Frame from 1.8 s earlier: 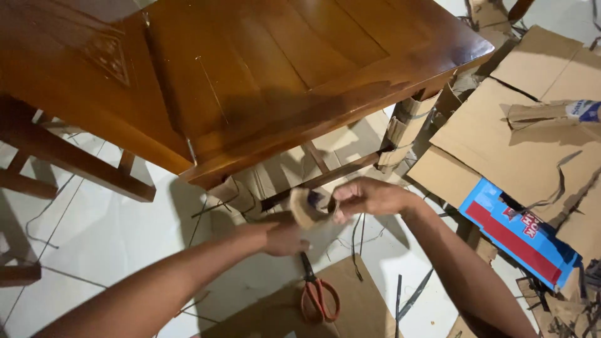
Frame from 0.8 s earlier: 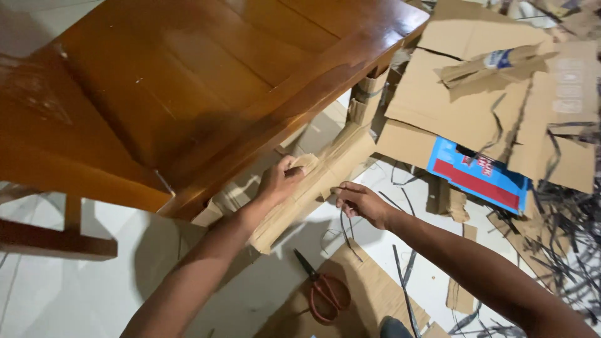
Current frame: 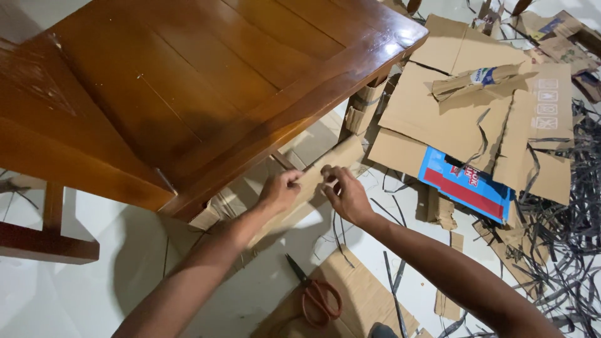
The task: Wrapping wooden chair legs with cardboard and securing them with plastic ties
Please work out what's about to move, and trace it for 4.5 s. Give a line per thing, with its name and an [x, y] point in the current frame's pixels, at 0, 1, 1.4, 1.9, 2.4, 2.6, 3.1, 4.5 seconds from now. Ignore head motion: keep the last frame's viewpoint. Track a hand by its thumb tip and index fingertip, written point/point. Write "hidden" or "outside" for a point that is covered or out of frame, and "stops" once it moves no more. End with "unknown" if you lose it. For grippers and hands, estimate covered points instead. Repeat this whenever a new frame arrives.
folded brown cardboard strip: [305, 191] [304, 193] [292, 179] [293, 182] [292, 183] [291, 185] [288, 188] [258, 197]
left hand: [300, 187]/[304, 176] [292, 207]/[288, 195] [276, 191]/[271, 188] [290, 206]/[278, 175] [275, 211]/[271, 198] [278, 212]/[271, 196] [271, 213]/[267, 196] [224, 212]/[225, 206]
right hand: [324, 188]/[325, 176] [325, 183]/[320, 166] [320, 183]/[310, 162] [319, 175]/[306, 156] [320, 174]/[307, 154] [321, 175]/[316, 161] [317, 174]/[315, 163] [296, 186]/[290, 180]

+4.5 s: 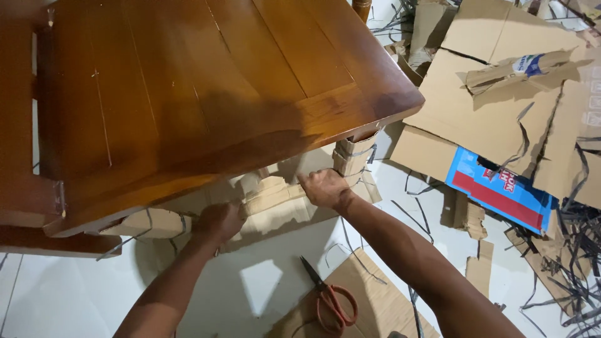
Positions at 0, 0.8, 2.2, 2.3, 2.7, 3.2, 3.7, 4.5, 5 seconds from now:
folded brown cardboard strip: [271, 198] [252, 205] [262, 198] stops
thin black plastic tie: [349, 244] [349, 244] [410, 192] [405, 197] [363, 242] [329, 224] [322, 216] [320, 211] [322, 205]
left hand: [237, 214]/[239, 207] [302, 198]/[299, 169] [304, 195]/[300, 178] [304, 195]/[301, 178] [305, 194]/[308, 183] [304, 194]/[306, 184] [310, 201]/[308, 186] [315, 195]/[311, 178] [315, 175]/[311, 185]
right hand: [311, 187]/[305, 181] [306, 195]/[308, 183] [415, 200]/[422, 189] [402, 195]/[406, 192] [339, 210]/[342, 215] [324, 191]/[319, 199] [321, 184]/[317, 192] [312, 184]/[317, 193] [313, 184]/[315, 190]

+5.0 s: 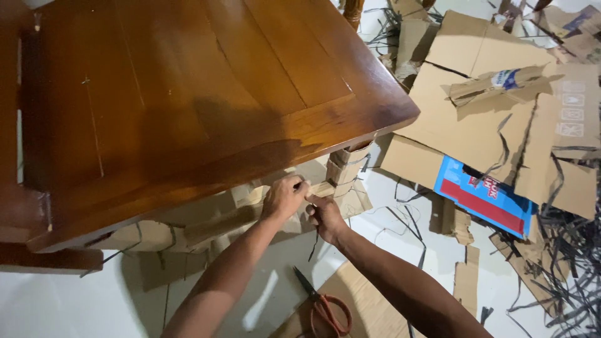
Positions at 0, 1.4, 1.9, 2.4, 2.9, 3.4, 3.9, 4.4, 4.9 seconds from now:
thin black plastic tie: [315, 212] [311, 194] [315, 194] [316, 198] [316, 199] [307, 195] [311, 192] stops
left hand: [307, 183]/[303, 193] [313, 190]/[311, 179] [310, 190]/[309, 188] [315, 194]/[314, 192] [311, 193]/[314, 192] stops
right hand: [305, 192]/[307, 197] [314, 203]/[311, 207] [320, 205]/[312, 205] [321, 206]/[318, 205] [323, 223]/[315, 213] [308, 214]/[310, 212] [314, 198]/[318, 203] [313, 196]/[316, 197] [316, 196]/[320, 194]

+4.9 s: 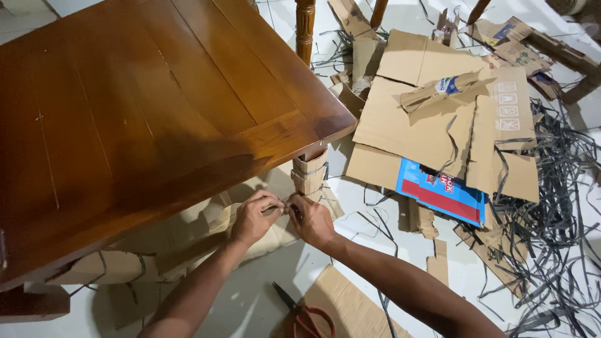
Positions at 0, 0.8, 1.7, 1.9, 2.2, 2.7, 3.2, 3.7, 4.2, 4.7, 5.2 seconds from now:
left hand: [280, 210]/[282, 208] [285, 213]/[285, 208] [276, 200]/[276, 200] [276, 199]/[277, 199] [284, 196]/[284, 197] [282, 193]/[282, 198] [289, 201]/[288, 206] [286, 203]/[287, 207] [287, 199]/[288, 203] stops
right hand: [288, 211]/[292, 208] [289, 208]/[291, 216] [299, 228]/[297, 223] [295, 223]/[289, 221] [294, 225]/[288, 216] [297, 229]/[292, 222] [295, 226]/[295, 226] [295, 228]/[297, 231] [300, 225]/[298, 224] [304, 231]/[300, 228] [305, 230]/[299, 225]

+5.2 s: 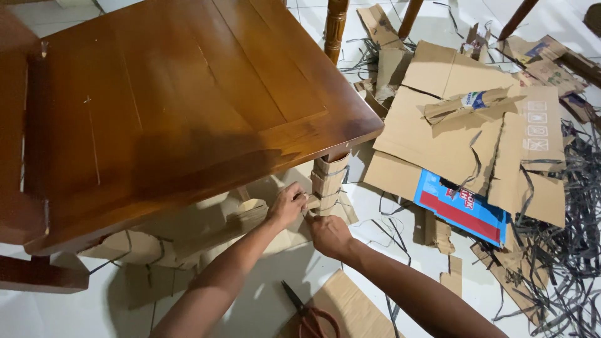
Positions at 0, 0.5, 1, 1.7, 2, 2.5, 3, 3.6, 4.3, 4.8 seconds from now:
left hand: [305, 195]/[304, 198] [304, 196]/[304, 197] [302, 195]/[302, 196] [301, 205]/[299, 199] [300, 205]/[296, 198] [299, 207]/[301, 194] stops
right hand: [319, 230]/[313, 225] [312, 226]/[313, 224] [310, 221]/[305, 216] [304, 219]/[301, 212] [306, 217]/[303, 214] [305, 218]/[310, 221] [306, 219]/[303, 218] [306, 212]/[306, 212] stops

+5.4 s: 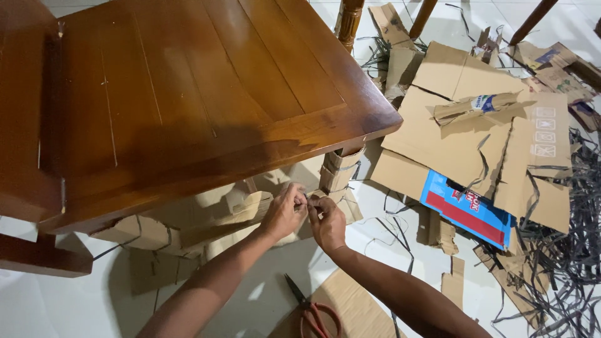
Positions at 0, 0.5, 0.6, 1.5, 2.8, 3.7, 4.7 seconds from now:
left hand: [303, 207]/[303, 192] [303, 209]/[303, 192] [303, 209]/[304, 191] [303, 208]/[304, 195] [302, 210]/[304, 207] [302, 207]/[300, 208] [304, 207]/[301, 203]

